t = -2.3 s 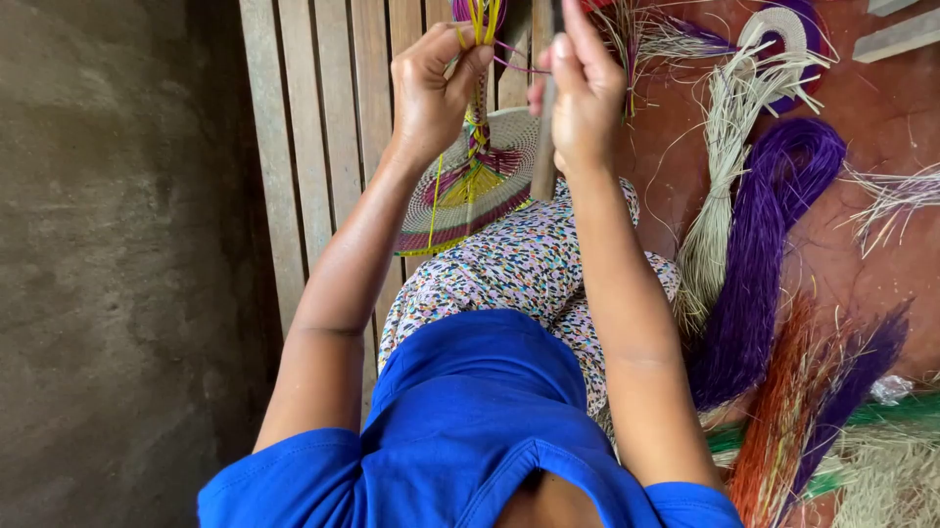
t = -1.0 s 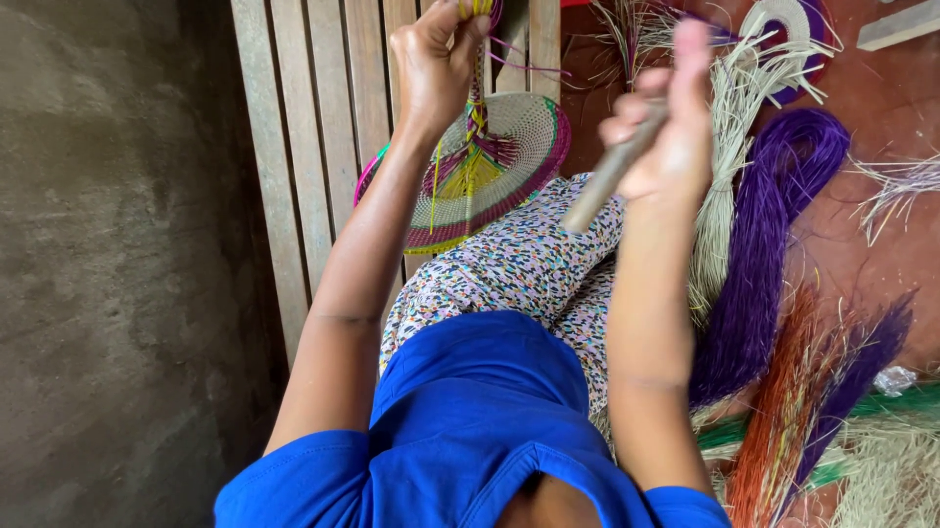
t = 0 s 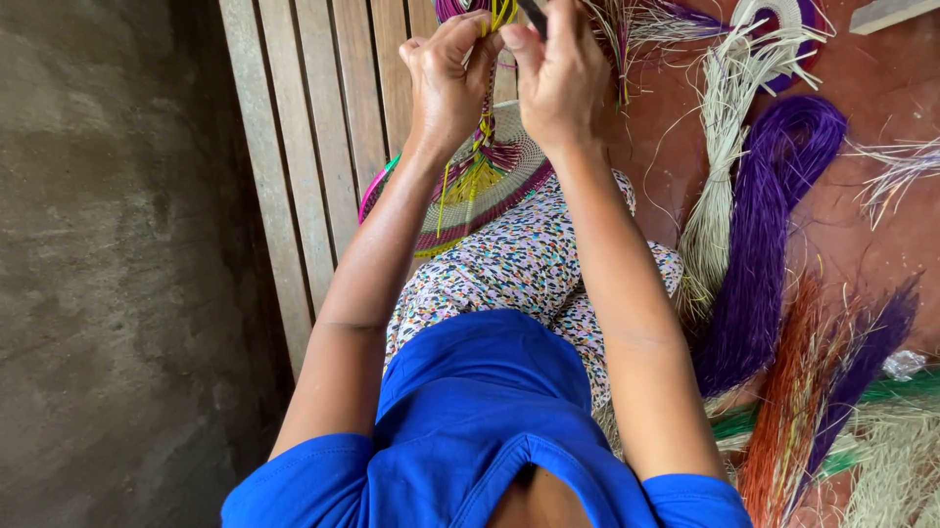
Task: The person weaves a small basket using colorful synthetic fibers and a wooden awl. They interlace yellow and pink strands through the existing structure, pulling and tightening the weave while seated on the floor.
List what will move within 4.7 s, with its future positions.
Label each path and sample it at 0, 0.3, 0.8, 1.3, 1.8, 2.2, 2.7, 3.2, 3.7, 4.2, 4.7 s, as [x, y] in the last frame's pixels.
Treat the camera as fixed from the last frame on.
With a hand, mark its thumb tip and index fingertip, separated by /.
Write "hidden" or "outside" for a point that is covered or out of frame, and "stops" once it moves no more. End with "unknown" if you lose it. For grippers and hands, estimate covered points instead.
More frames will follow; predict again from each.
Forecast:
knife with wooden handle: [538, 21] [531, 45] [521, 86] [670, 175] [765, 152] [579, 57] [561, 82] [540, 111] [789, 96] [520, 19] [518, 31]
left hand: [501, 32]/[502, 29] [498, 40]/[501, 36] [496, 37]/[505, 24] [482, 24]/[473, 47] [507, 34]/[509, 33] [509, 33]/[512, 26] [521, 41]/[531, 32] [521, 37]/[538, 30] [508, 25]/[503, 44] [513, 39]/[521, 36] [509, 38]/[515, 56]
right hand: [516, 38]/[537, 8] outside/[514, 1] outside/[542, 26] [726, 113]/[698, 89] [784, 155]/[739, 171] [587, 81]/[574, 86] outside outside/[546, 54] [715, 79]/[775, 96] [528, 30]/[524, 30] [528, 45]/[529, 48]

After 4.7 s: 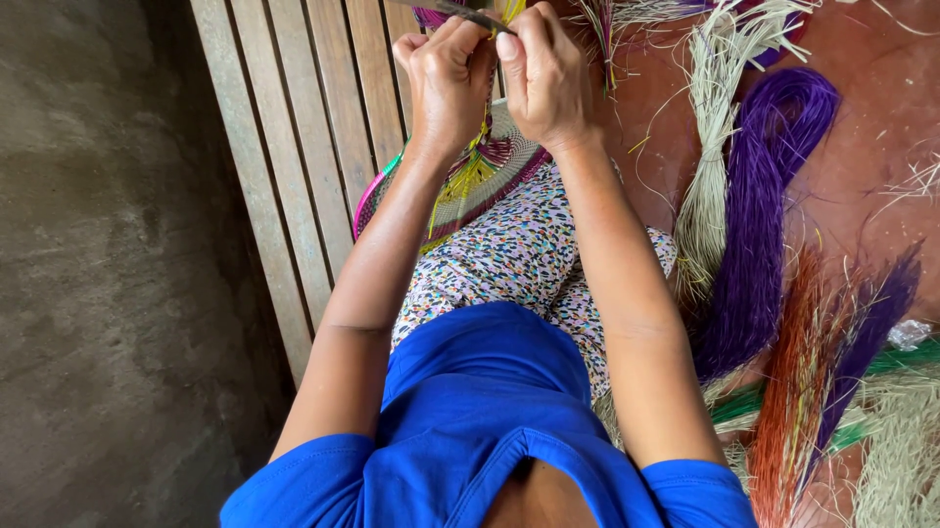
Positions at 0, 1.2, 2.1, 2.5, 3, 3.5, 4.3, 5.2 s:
round woven fiber piece with handle: [473, 160] [464, 164] [465, 175] [445, 165] [549, 270] [563, 281] [623, 319] [635, 321]
knife with wooden handle: [496, 25] [640, 246] hidden hidden hidden hidden hidden hidden
thin wooden awl: hidden hidden hidden hidden hidden outside [605, 246] [634, 259]
left hand: [489, 32]/[497, 50] [476, 40]/[477, 33] [442, 65]/[433, 59] [302, 66]/[278, 56] [529, 138]/[532, 109] [376, 29]/outside [589, 272]/[594, 265] outside
right hand: [507, 38]/[510, 41] [671, 189]/[660, 217] unknown

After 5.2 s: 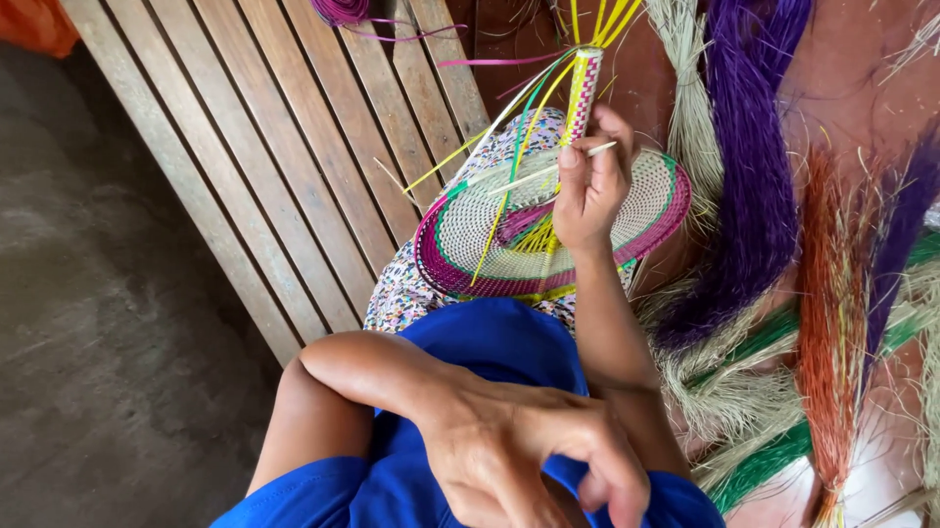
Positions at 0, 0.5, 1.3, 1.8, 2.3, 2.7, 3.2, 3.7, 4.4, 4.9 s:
round woven fiber piece with handle: [546, 220] [554, 215] [552, 204] [514, 195] [520, 208] stops
thin wooden awl: [555, 167] [557, 168] [590, 169] [564, 147] [539, 126] [528, 128] [534, 126] [524, 127] [520, 125] [519, 134]
left hand: [538, 524]/outside [524, 257]/[542, 219] [556, 55]/[557, 62] [478, 48]/[485, 36] [500, 59]/[510, 52] [498, 67]/[511, 58] [503, 76]/[514, 62] [501, 84]/[512, 71] [504, 87]/[507, 70] [499, 114]/[500, 86]
right hand: [574, 151]/[569, 152] [563, 155]/[568, 152] [588, 154]/[596, 147] [540, 146]/[540, 109] [547, 146]/[549, 112] [542, 149]/[540, 116] [550, 148]/[538, 113] [533, 135]/[536, 114] [528, 126]/[531, 101] [529, 135]/[533, 112]

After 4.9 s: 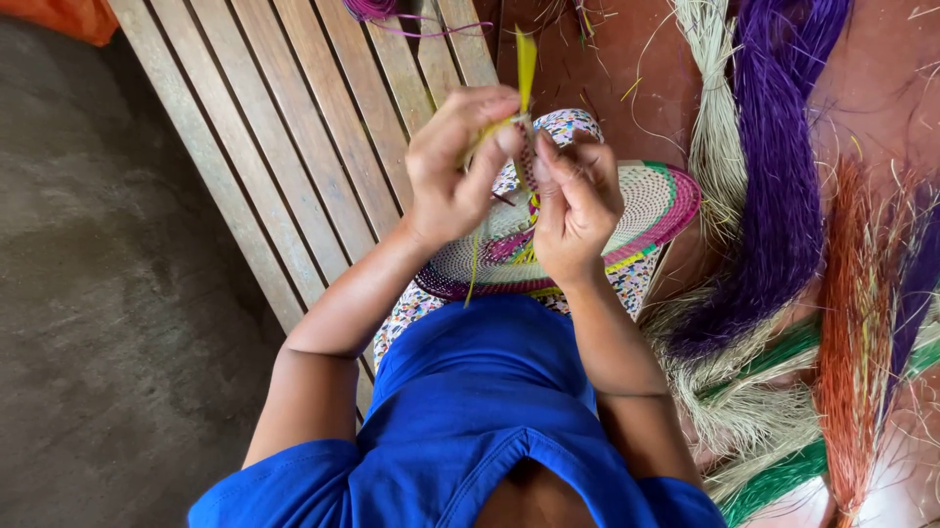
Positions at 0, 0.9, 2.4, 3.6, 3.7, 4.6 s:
thin wooden awl: [535, 153] hidden [530, 146] [565, 156] [566, 142] [573, 190]
left hand: [513, 141]/[515, 113] [517, 160]/[548, 164] [511, 104]/[515, 90] [527, 106]/[521, 94] [523, 108]/[522, 97] [547, 107]/[546, 72]
right hand: [543, 160]/[547, 138] [541, 174]/[540, 159] [538, 166]/[543, 141] [559, 177]/[573, 149] [563, 169]/[556, 152] [565, 168]/[562, 176]

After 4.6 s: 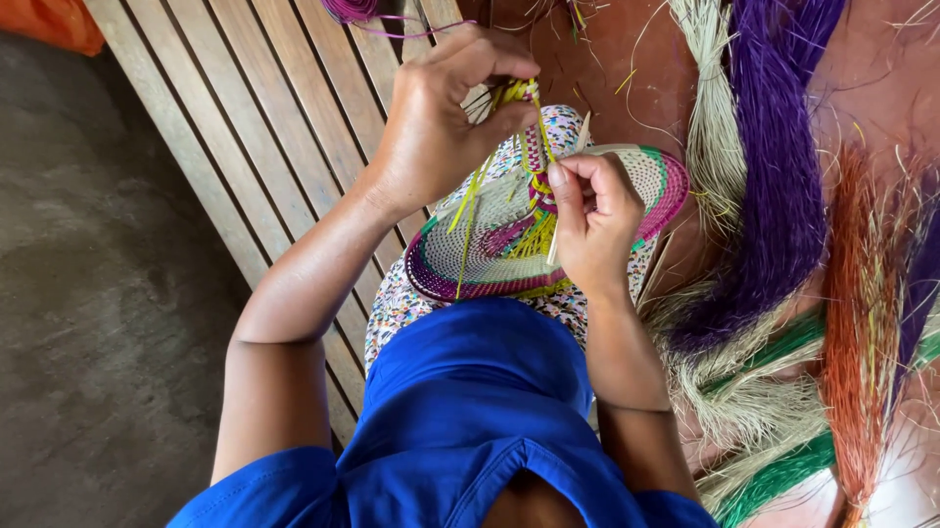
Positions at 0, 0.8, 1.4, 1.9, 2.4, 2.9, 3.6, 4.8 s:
round woven fiber piece with handle: [536, 221] [520, 217] [507, 223] stops
thin wooden awl: [568, 191] [529, 154] [500, 147] [499, 144] [489, 144] [489, 146] [479, 146] [479, 140]
left hand: [538, 107]/[536, 73] [494, 84]/[490, 83] [469, 102]/[467, 94] [468, 101]/[466, 92] [459, 106]/[454, 101] [430, 91]/[467, 79] [461, 132]/[483, 127] [441, 98]/[433, 98]
right hand: [559, 168]/[558, 177] [540, 178]/[536, 154] [519, 167]/[508, 138] [520, 166]/[506, 137] [501, 155]/[490, 138] [497, 149]/[493, 129] [491, 160]/[484, 134] [493, 152]/[486, 128]

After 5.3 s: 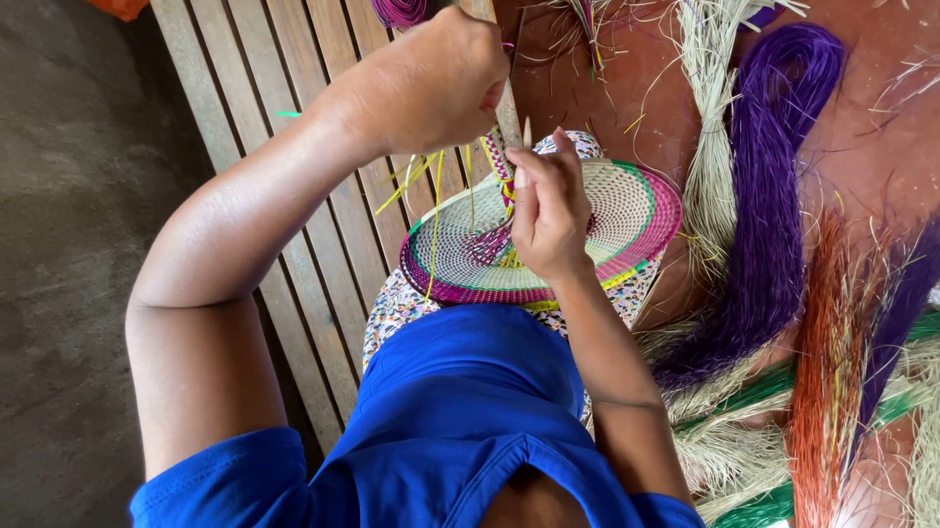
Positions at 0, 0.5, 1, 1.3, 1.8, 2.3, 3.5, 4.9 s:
round woven fiber piece with handle: [514, 235] [520, 234] [523, 232] [532, 240] [548, 246] [553, 255] [557, 240] [547, 236]
thin wooden awl: [527, 147] [544, 121] [547, 173] [566, 194] [614, 218] [567, 219] [631, 205] [570, 164]
left hand: [474, 99]/[470, 101] [500, 103]/[501, 109] [504, 99]/[518, 101] [509, 117]/[524, 107] [535, 147]/[548, 138] [552, 153]/[569, 142] [554, 120]/[562, 115] [541, 95]/[548, 97]
right hand: [525, 175]/[521, 153] [513, 145]/[521, 123] [539, 173]/[524, 174] [551, 199]/[537, 196] [598, 217]/[599, 202] [561, 170]/[558, 180] [637, 195]/[617, 188] [579, 178]/[576, 152]

